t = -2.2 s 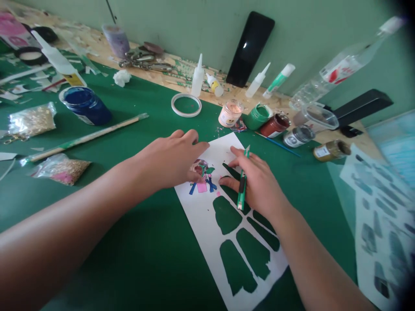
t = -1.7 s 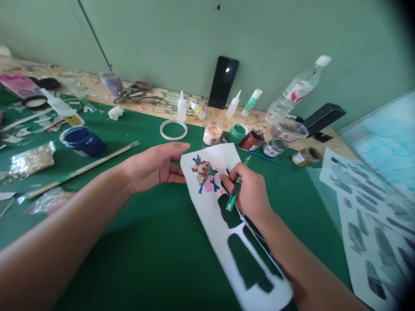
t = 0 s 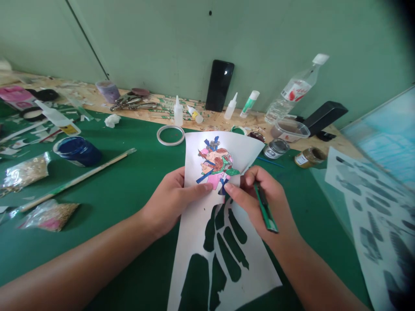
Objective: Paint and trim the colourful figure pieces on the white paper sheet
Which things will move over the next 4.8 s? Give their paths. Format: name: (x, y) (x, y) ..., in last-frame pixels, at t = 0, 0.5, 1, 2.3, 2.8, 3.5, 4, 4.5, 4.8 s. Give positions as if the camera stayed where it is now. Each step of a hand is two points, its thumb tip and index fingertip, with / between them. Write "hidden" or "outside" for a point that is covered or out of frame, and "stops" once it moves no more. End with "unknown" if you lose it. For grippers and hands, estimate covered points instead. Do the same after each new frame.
white paper sheet with cut-outs and painted figure: (219, 220) (186, 245) (226, 227) (229, 232) stops
green craft knife: (263, 205) (251, 194) (269, 180) (239, 211) (238, 216) (239, 220) (242, 217) (242, 211) (241, 213)
left hand: (218, 184)/(215, 176) (202, 190)/(194, 154) (196, 178)/(205, 162) (195, 208)/(191, 196) (195, 207)/(191, 195) (196, 209)/(193, 194) stops
right hand: (228, 186)/(249, 190) (225, 184)/(234, 184) (245, 164)/(230, 170) (202, 215)/(206, 218) (201, 216)/(204, 219) (205, 218)/(206, 224) (206, 216)/(208, 221) (206, 214)/(208, 217) (205, 216)/(207, 221)

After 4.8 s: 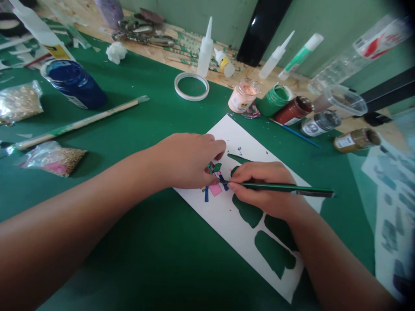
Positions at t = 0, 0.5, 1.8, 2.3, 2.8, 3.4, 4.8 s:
white paper sheet with cut-outs and painted figure: (254, 205) (253, 204) (254, 205) (251, 221) (206, 226) (200, 222) (193, 224)
green craft knife: (281, 187) (281, 187) (284, 183) (282, 207) (249, 216) (278, 164) (276, 165)
left hand: (216, 178)/(215, 162) (215, 179)/(214, 163) (217, 182)/(215, 163) (212, 156)/(214, 139) unknown
right hand: (231, 185)/(233, 190) (231, 184)/(233, 188) (234, 181)/(237, 183) (252, 182)/(242, 175) (235, 200)/(235, 178) (234, 169)/(237, 177) (232, 174)/(235, 178)

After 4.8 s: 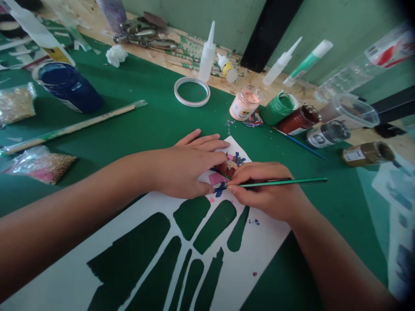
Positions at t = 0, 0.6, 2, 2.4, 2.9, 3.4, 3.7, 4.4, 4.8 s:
white paper sheet with cut-outs and painted figure: (185, 242) (185, 242) (261, 223) (260, 224) (261, 225) (262, 228) (263, 229) (260, 226) (260, 226)
green craft knife: (278, 182) (283, 179) (320, 207) (323, 213) (320, 216) (321, 221) (320, 222) (323, 231) (324, 233)
left hand: (210, 189)/(220, 175) (212, 185)/(224, 176) (269, 164)/(259, 156) (265, 162)/(259, 150) (265, 165)/(262, 156) (265, 166)/(266, 161) (266, 168)/(268, 162) (275, 190)/(264, 150) (279, 194)/(266, 148)
right hand: (229, 188)/(232, 193) (234, 183)/(238, 188) (273, 174)/(306, 180) (272, 174)/(304, 181) (270, 177)/(305, 185) (272, 179)/(312, 189) (272, 181)/(314, 191) (270, 190)/(320, 205) (274, 191)/(322, 206)

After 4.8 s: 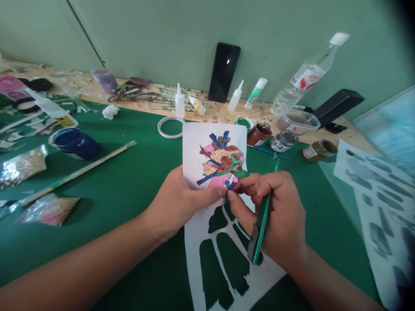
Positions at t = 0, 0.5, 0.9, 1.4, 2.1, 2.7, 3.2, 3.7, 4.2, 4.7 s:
white paper sheet with cut-outs and painted figure: (224, 223) (223, 224) (222, 226) (223, 227) (229, 220) (230, 217) (231, 218) (229, 219) (228, 220) (229, 224)
green craft knife: (263, 218) (262, 219) (262, 220) (266, 219) (275, 205) (268, 213) (266, 214) (261, 215) (265, 213) (264, 204)
left hand: (231, 196)/(223, 165) (230, 197)/(225, 167) (231, 197)/(227, 171) (229, 194)/(226, 171) (219, 189)/(223, 190) (219, 186)/(222, 188) (219, 184)/(222, 189) (216, 184)/(217, 192) (209, 184)/(213, 192) (228, 182)/(217, 164)
right hand: (233, 195)/(257, 199) (231, 196)/(255, 201) (232, 199)/(255, 198) (231, 196)/(254, 193) (238, 185)/(259, 184) (231, 191)/(257, 190) (231, 190)/(255, 189) (229, 192)/(254, 192) (229, 190)/(254, 189) (232, 186)/(254, 185)

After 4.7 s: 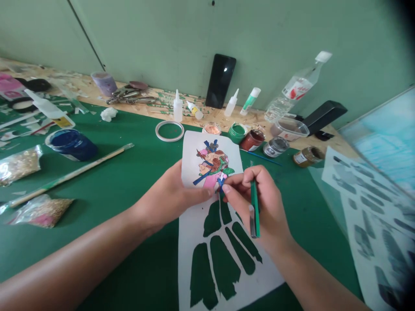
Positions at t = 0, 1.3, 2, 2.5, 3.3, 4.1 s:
white paper sheet with cut-outs and painted figure: (222, 225) (213, 257) stops
green craft knife: (254, 206) (250, 205) (249, 192) (249, 195) (249, 198) (252, 209)
left hand: (221, 184)/(212, 167) (195, 194)/(205, 182) (196, 201)/(213, 192) (201, 194)/(208, 189) (204, 203)/(216, 192) (205, 204)/(218, 191)
right hand: (226, 188)/(246, 188) (219, 191)/(221, 194) (230, 182)/(212, 183) (230, 190)/(211, 185) (216, 202)/(220, 209) (215, 204)/(222, 214)

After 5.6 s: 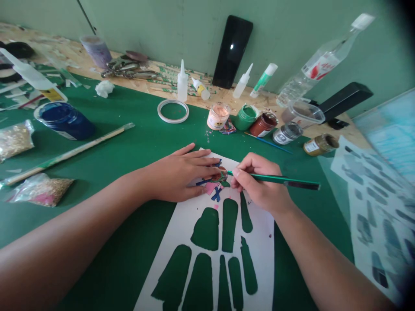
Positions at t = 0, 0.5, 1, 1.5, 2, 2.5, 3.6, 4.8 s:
white paper sheet with cut-outs and painted figure: (220, 243) (196, 242) (181, 250) (184, 249) (183, 249) hidden (183, 247) (184, 245)
green craft knife: (272, 179) (256, 216) (259, 197) (246, 196) (244, 197) (243, 199) (246, 201) (249, 202)
left hand: (210, 189)/(223, 174) (200, 206)/(200, 181) (191, 241)/(198, 197) (189, 234)/(200, 200) (188, 232)/(202, 200) unknown
right hand: (232, 170)/(239, 179) (226, 192)/(213, 181) (211, 206)/(218, 203) (207, 203)/(212, 206) (206, 205)/(210, 209) (205, 205)/(210, 210) (206, 205)/(214, 210) (211, 208)/(217, 212)

